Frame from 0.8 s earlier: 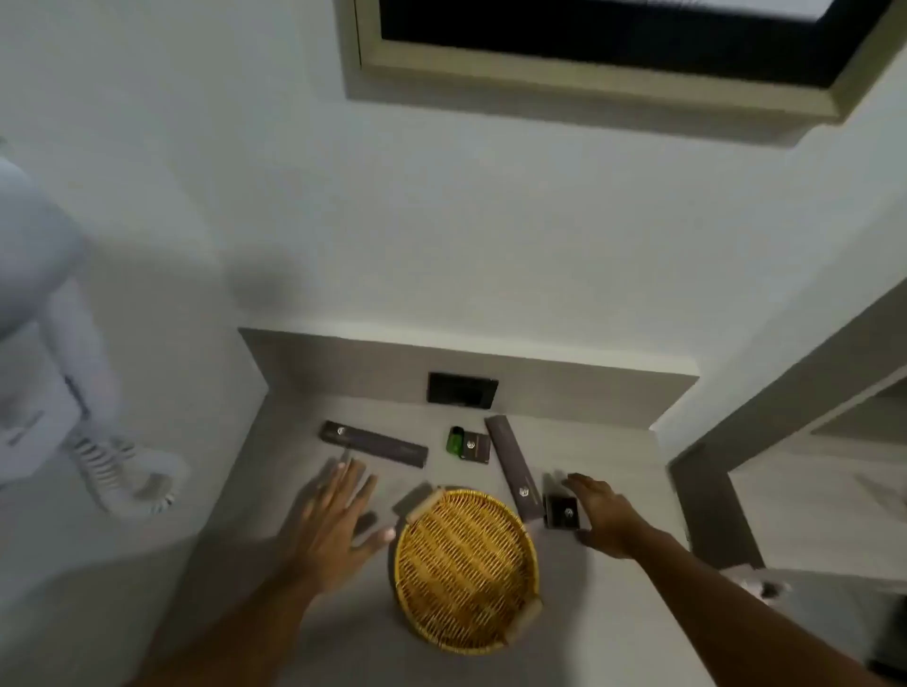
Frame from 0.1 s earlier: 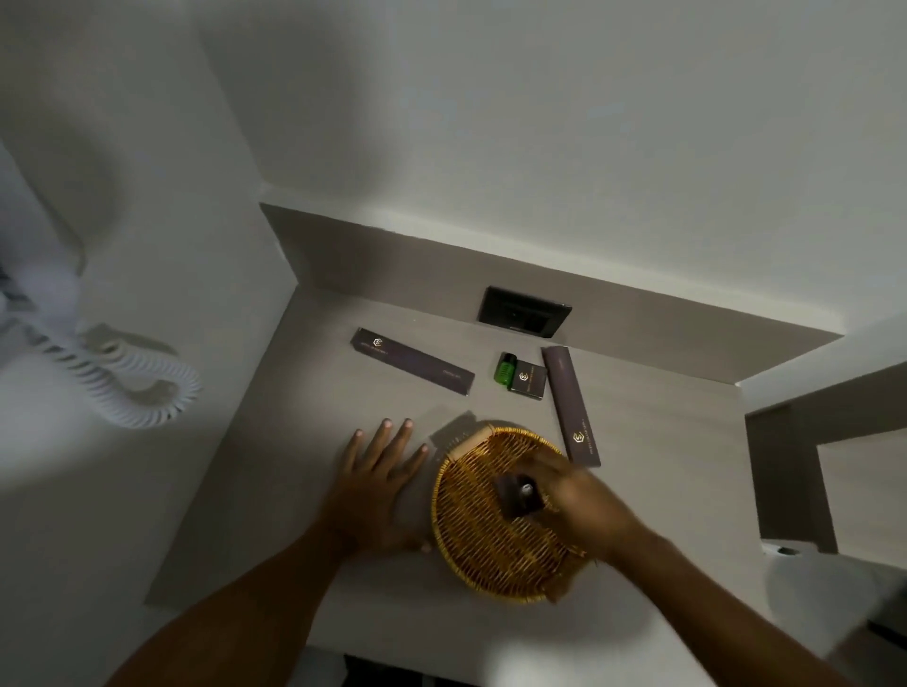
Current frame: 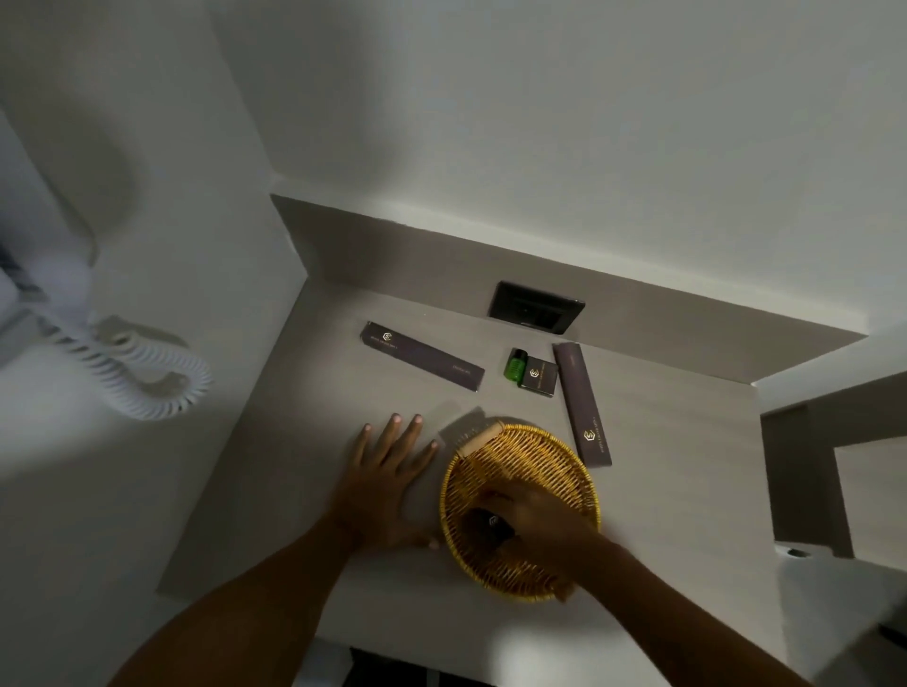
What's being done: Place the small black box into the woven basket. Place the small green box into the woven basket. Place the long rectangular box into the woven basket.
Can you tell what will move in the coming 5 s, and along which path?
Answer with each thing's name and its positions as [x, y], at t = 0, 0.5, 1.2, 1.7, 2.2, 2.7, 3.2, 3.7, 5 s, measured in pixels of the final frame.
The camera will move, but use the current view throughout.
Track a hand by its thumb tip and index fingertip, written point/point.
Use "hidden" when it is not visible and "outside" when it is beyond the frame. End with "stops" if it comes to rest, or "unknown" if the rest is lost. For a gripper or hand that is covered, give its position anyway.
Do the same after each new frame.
small black box: [539, 375] [539, 375] [535, 376] [518, 398] [509, 403] [518, 402] [516, 517] [507, 521] [506, 511]
long dark rectangular box: [582, 404] [582, 404] [582, 404] [582, 404] [582, 404] [582, 404] [582, 404] [582, 404] [541, 550]
right hand: [499, 534]/[473, 494] [487, 545]/[462, 504] [548, 391]/[523, 340] [538, 424]/[526, 371] [530, 414]/[507, 384] [537, 407]/[515, 370] [531, 531]/[502, 485] [520, 544]/[501, 490] [616, 553]/[587, 526]

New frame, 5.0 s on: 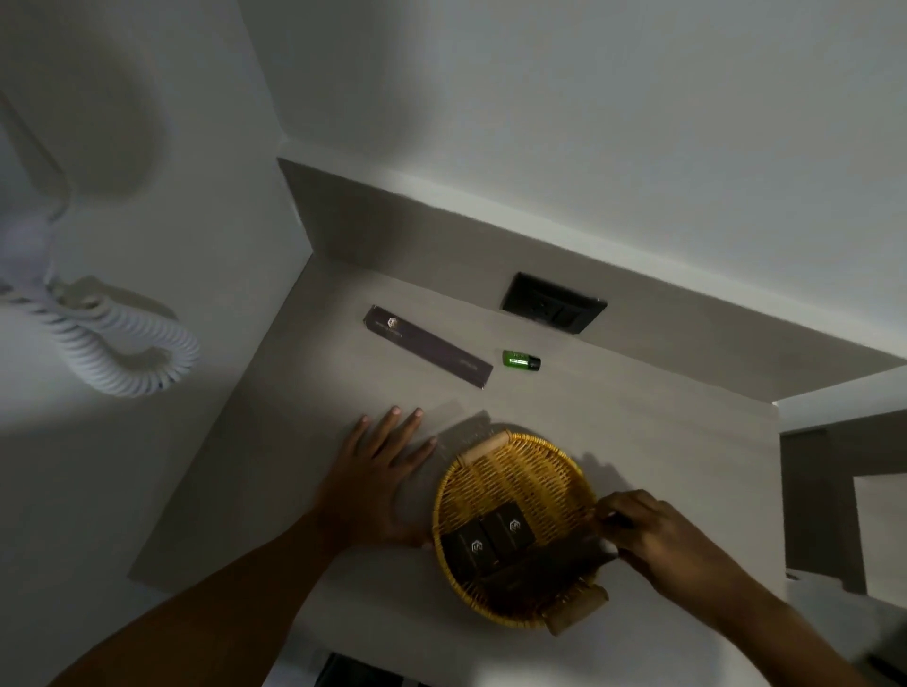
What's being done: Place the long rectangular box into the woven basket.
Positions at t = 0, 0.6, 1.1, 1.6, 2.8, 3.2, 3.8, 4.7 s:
long dark rectangular box: [546, 569] [551, 540] stops
long dark rectangular box: [428, 346] [417, 336] [483, 324] [584, 435] [498, 453] stops
small green bottle with black cap: [522, 361] [522, 361] [522, 361] [522, 361] [516, 358] [589, 372] [572, 412] [547, 471]
left hand: [436, 537]/[429, 440] [437, 542]/[434, 436] [435, 539]/[433, 439] [439, 534]/[433, 437] [436, 539]/[432, 441] [438, 534]/[433, 438] [437, 537]/[431, 439] [462, 446]/[445, 446]
right hand: [620, 572]/[591, 540] [402, 337]/[399, 297] [503, 292]/[521, 270] [644, 414]/[645, 409] [523, 368]/[519, 350] [578, 380]/[585, 366] [537, 484]/[545, 462] [573, 575]/[596, 557]

